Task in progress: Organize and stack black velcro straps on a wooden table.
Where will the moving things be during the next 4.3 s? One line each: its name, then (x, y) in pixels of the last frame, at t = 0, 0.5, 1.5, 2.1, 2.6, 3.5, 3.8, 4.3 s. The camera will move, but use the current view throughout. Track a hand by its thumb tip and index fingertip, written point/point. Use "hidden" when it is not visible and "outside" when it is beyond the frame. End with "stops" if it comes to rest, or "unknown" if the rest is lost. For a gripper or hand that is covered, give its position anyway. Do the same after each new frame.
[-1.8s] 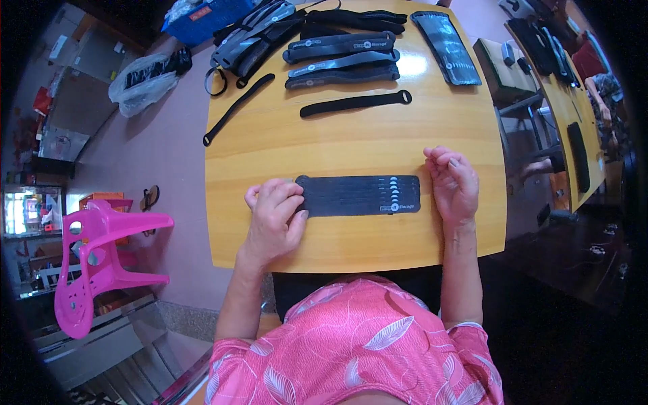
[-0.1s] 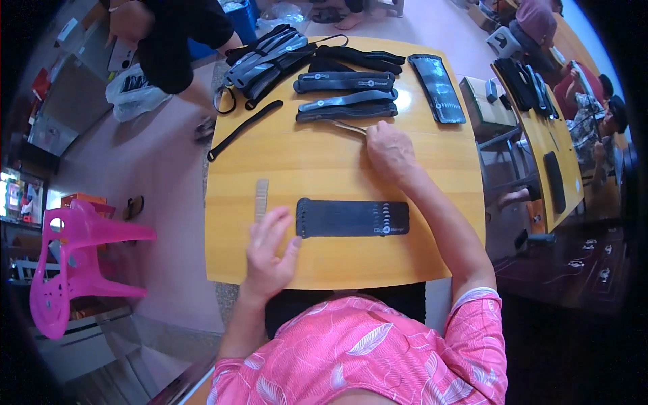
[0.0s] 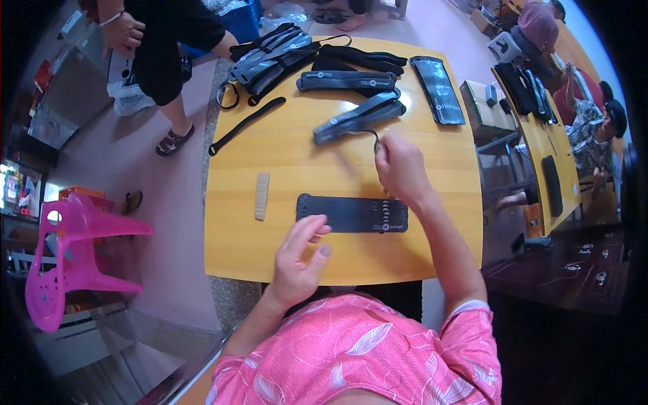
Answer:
black velcro strap: (379, 147) (367, 177) (414, 228) (372, 261) (362, 253) (353, 234) stops
bundle of black and grey velcro straps: (358, 117) (373, 129) (364, 123) stops
left hand: (328, 249)/(326, 222) (344, 163)/(346, 130) (364, 154)/(356, 138) (317, 274)/(321, 270) (302, 262)/(302, 255) (297, 234)/(296, 234) stops
right hand: (381, 147)/(385, 145) (367, 167)/(360, 171) (397, 244)/(394, 243) (400, 262)/(400, 255) (411, 250)/(406, 246) (408, 234)/(406, 231) stops

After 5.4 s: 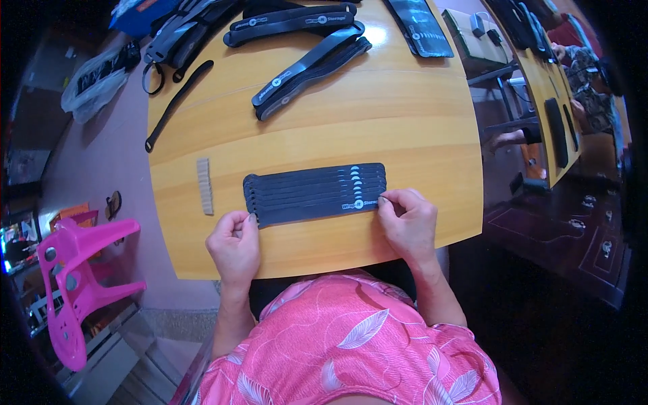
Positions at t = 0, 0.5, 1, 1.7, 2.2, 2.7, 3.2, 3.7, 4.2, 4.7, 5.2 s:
black velcro strap: (317, 211) (315, 211) (310, 216) (315, 214) (304, 217) (311, 220) (319, 236) (284, 297) stops
right hand: (385, 200)/(385, 197) (384, 201)/(383, 201) (387, 200)/(387, 198) (385, 200)/(385, 199) (386, 201)/(386, 200) (386, 200)/(386, 199) (383, 197)/(386, 197) (388, 194)/(399, 182) (290, 191)/(291, 150) (347, 180)/(355, 138) (381, 147)/(378, 123)

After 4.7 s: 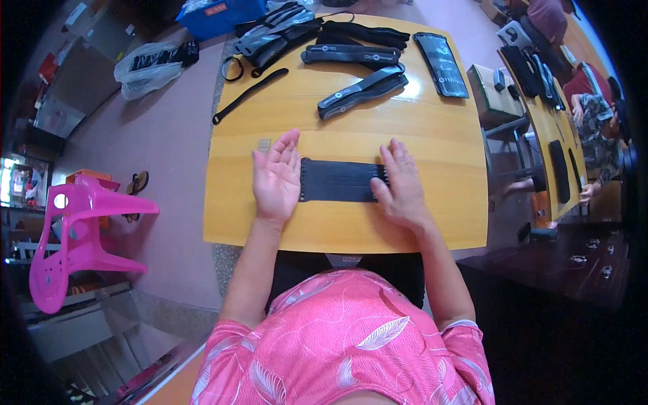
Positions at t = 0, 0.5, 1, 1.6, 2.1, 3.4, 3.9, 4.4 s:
black velcro strap: (247, 93) (247, 93) (247, 93) (262, 118) (264, 105) (355, 218) (354, 206) (356, 205)
left hand: (253, 152)/(286, 133) (278, 160)/(302, 153) (293, 106)/(292, 92) (268, 101)/(262, 99) (283, 101)/(284, 98) (297, 219)/(300, 214) (296, 206)/(294, 204) (298, 205)/(297, 205)
right hand: (380, 179)/(390, 149) (409, 158)/(408, 140) (398, 136)/(394, 120) (338, 177)/(331, 157) (348, 205)/(345, 185) (411, 224)/(409, 219) (411, 209)/(410, 205) (413, 206)/(414, 205)

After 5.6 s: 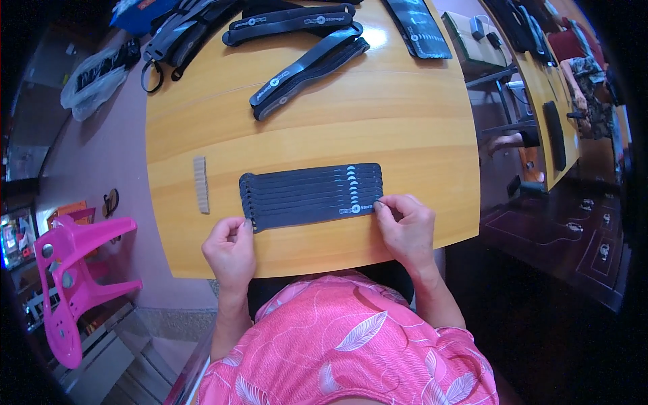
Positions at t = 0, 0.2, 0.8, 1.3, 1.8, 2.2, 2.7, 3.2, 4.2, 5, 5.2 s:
left hand: (246, 223)/(246, 223) (245, 224)/(246, 223) (245, 223)/(245, 223) (247, 222)/(247, 222) (247, 222)/(246, 221) (246, 221)/(246, 221) (251, 223)/(249, 221) (245, 222)/(244, 220) (251, 217)/(247, 217) (222, 206)/(222, 197) (268, 214)/(265, 156)
right hand: (379, 205)/(382, 204) (379, 206)/(381, 204) (380, 206)/(382, 203) (380, 206)/(382, 204) (381, 206)/(383, 204) (380, 206)/(381, 205) (384, 205)/(386, 202) (379, 205)/(381, 206) (383, 199)/(390, 201) (379, 193)/(386, 178) (272, 192)/(266, 161)

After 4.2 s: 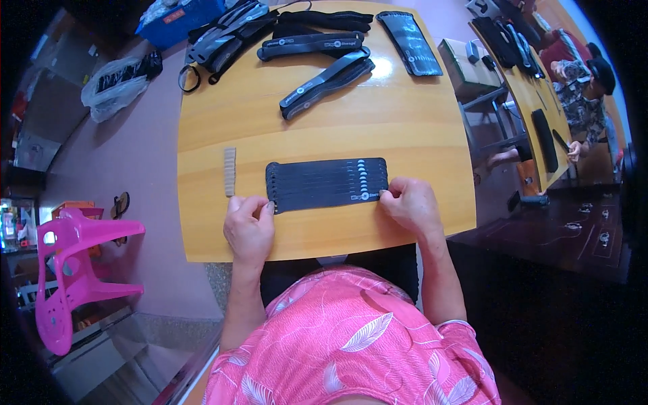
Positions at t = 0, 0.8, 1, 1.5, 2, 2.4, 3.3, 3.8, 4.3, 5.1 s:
black velcro strap: (329, 202) (313, 200) stops
small cardboard strip: (230, 171) (230, 171) (230, 171) (230, 171) (233, 176) (259, 189) (259, 188) (259, 190) (234, 179) (226, 145)
left hand: (269, 206)/(265, 206) (245, 191)/(244, 186) (293, 183)/(291, 143) (318, 179)/(296, 148) (233, 186)/(233, 159) (261, 206)/(256, 179) (263, 204)/(258, 177) (263, 204)/(258, 178) (239, 193)/(237, 167) (298, 113)/(298, 82)
right hand: (386, 193)/(393, 197) (383, 181)/(388, 170) (292, 179)/(288, 153) (348, 187)/(362, 148) (360, 184)/(370, 153) (360, 183)/(368, 155) (362, 183)/(369, 155) (360, 183)/(369, 154) (361, 183)/(371, 154) (368, 94)/(370, 70)

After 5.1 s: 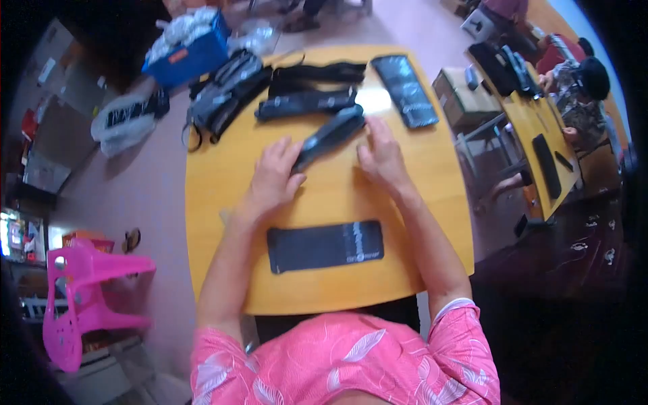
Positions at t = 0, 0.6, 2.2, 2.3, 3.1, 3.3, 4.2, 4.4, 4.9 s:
bundle of black and grey velcro straps: (329, 138) (321, 145) (321, 145) (321, 145) (321, 145) (321, 145) (335, 137) (339, 131) (302, 140)
thick stack of black velcro straps: (306, 103) (306, 103) (306, 103) (306, 103) (306, 103) (306, 103) (306, 103) (306, 103) (282, 104)
left hand: (299, 177)/(298, 147) (265, 269)/(264, 261) (275, 269)/(275, 259) (275, 270)/(275, 259) (275, 269)/(282, 242) (277, 268)/(281, 241) (316, 159)/(310, 134) (323, 156)/(316, 137) (319, 117)/(315, 124)
right hand: (366, 153)/(368, 128) (324, 245)/(315, 240) (322, 278)/(314, 258) stops

